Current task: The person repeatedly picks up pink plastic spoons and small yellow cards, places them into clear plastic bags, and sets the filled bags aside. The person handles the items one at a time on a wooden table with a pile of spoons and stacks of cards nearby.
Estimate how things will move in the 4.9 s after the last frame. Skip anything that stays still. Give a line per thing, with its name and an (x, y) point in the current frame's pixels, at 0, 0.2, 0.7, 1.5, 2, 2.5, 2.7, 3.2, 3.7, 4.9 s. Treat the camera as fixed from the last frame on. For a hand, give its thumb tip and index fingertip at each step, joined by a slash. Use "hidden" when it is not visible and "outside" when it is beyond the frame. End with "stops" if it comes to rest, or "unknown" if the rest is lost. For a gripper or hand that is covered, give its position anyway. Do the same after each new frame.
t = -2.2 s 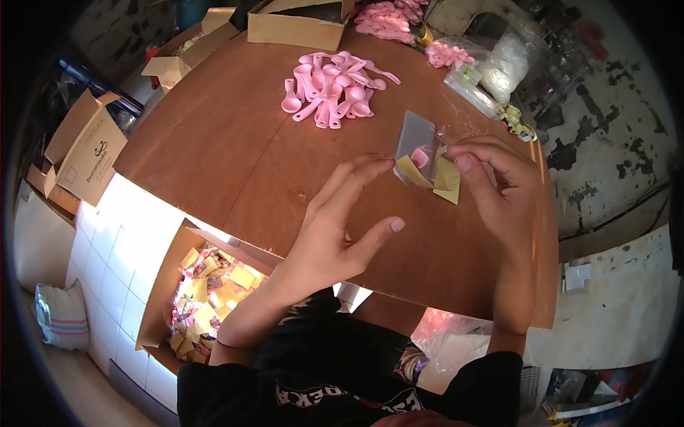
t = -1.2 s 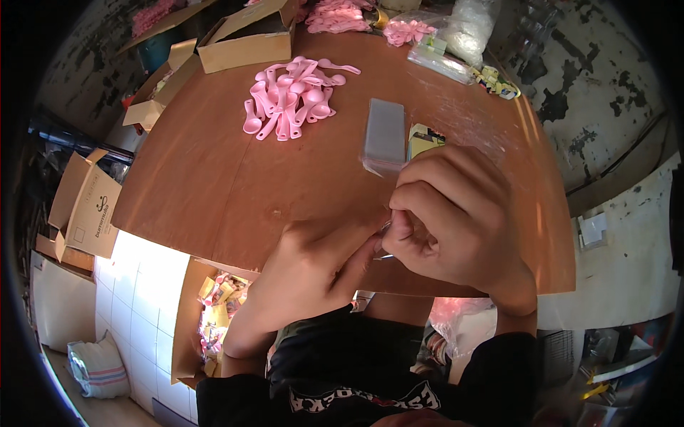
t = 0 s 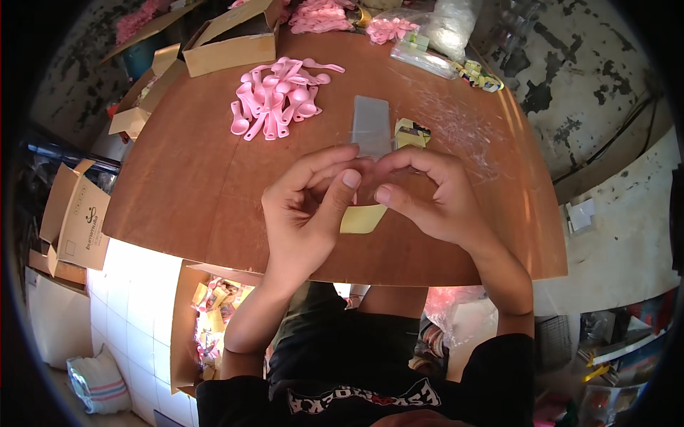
clear packet with yellow card and pink spoon: (363, 208) (367, 205) (359, 214) (363, 214) (363, 216) (356, 215) (363, 209) (278, 321) hidden hidden
left hand: (352, 180)/(351, 147) (355, 190)/(354, 154) (349, 185)/(356, 176) (336, 191)/(345, 180) (343, 197)/(350, 177) (345, 207)/(343, 174) (347, 201)/(343, 166) (264, 324)/(253, 295) (241, 321)/(223, 299) (350, 162)/(356, 147)
right hand: (383, 190)/(379, 172) (383, 186)/(380, 176) (383, 192)/(376, 179) (397, 190)/(385, 188) (388, 197)/(387, 191) (417, 231)/(423, 214) (563, 398)/(556, 371) (492, 362)/(522, 392) (534, 306)/(519, 319) (375, 154)/(381, 152)

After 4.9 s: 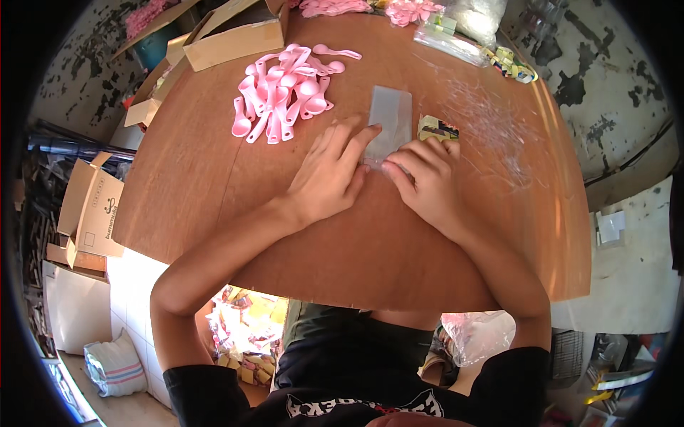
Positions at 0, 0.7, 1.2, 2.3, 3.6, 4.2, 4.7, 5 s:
clear plastic bag: (389, 128) (352, 130) (361, 142) (361, 144) (356, 155) (370, 203) stops
blue printed card with yellow back: (432, 137) (428, 150) (431, 150) (452, 131) (413, 144) (425, 162) (426, 165) (419, 169)
left hand: (364, 168)/(371, 150) (352, 141)/(357, 132) (356, 143)/(363, 140) (356, 146)/(362, 144) (350, 146)/(359, 145) (371, 190)/(377, 190) stops
right hand: (394, 159)/(401, 158) (438, 176)/(438, 155) (438, 171)/(441, 156) (472, 140)/(467, 140) (447, 164)/(443, 141) (455, 156)/(452, 148) (451, 161)/(449, 159) (449, 162)/(449, 156)

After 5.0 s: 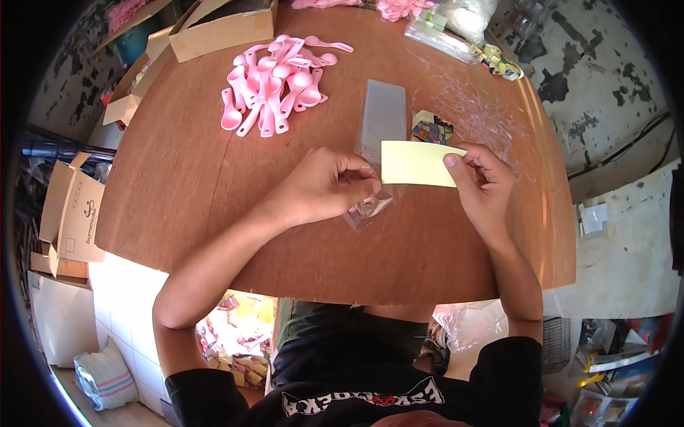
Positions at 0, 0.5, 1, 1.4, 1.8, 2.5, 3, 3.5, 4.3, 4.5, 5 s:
clear plastic bag: (370, 201) (366, 206) (380, 118) (320, 160) (363, 163) (354, 154) (380, 168) (392, 192) (373, 207) (371, 207) (367, 204)
blue printed card with yellow back: (421, 163) (408, 186) (428, 140) (370, 164) (369, 165) (383, 163) (379, 162) (371, 173) (354, 160) (353, 161) (349, 157)
pink plastic spoon: (329, 44) (329, 44) (329, 44) (329, 44) (329, 44) (329, 44) (329, 44) (329, 44) (329, 44) (331, 44) (347, 39)
left hand: (373, 187)/(374, 186) (376, 191)/(373, 189) (385, 191)/(390, 170) (363, 144)/(381, 146) (382, 165)/(392, 157) (382, 168)/(385, 161) (383, 165)/(387, 164) (394, 176)/(404, 162) (358, 137)/(375, 136) (361, 137)/(377, 138) (353, 127)/(372, 132)
right hand: (450, 157)/(449, 151) (434, 170)/(434, 163) (449, 159)/(456, 155) (400, 197)/(402, 182) (408, 183)/(421, 157) (410, 179)/(413, 161) (409, 183)/(405, 169) (400, 195)/(397, 180) (368, 47)/(370, 36) (351, 49)/(356, 37) (367, 45)/(372, 43)

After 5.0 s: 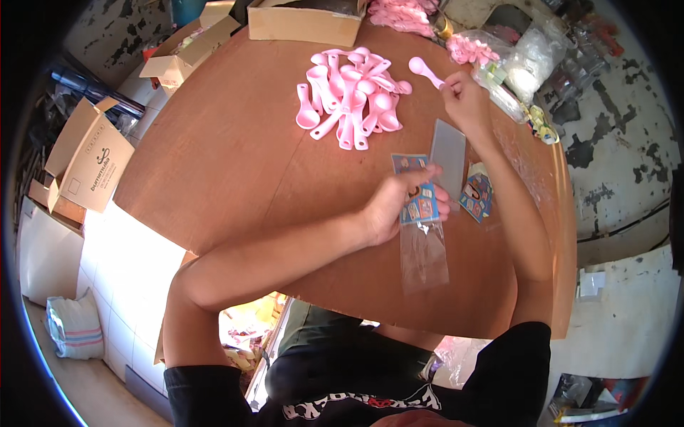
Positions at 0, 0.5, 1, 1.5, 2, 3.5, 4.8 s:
clear plastic bag: (422, 237) (405, 198) (400, 195) (414, 216) (431, 234) (446, 230) (449, 216)
blue printed card with yellow back: (416, 190) (390, 157) (385, 156) (401, 179) (413, 196) (419, 256) (425, 247)
pink plastic spoon: (429, 74) (464, 248) (450, 262) (445, 254) (446, 247) (451, 225) (448, 220)
left hand: (430, 165)/(439, 172) (390, 116)/(410, 137) (381, 115)/(400, 134) (398, 133)/(415, 157) (407, 151)/(430, 179) (458, 204)/(467, 190) (444, 191)/(450, 165)
right hand: (444, 85)/(448, 84) (486, 270)/(491, 272) (465, 296)/(469, 300) (459, 292)/(462, 298) (458, 287)/(461, 289) (497, 200)/(496, 187) (617, 220)/(611, 219)

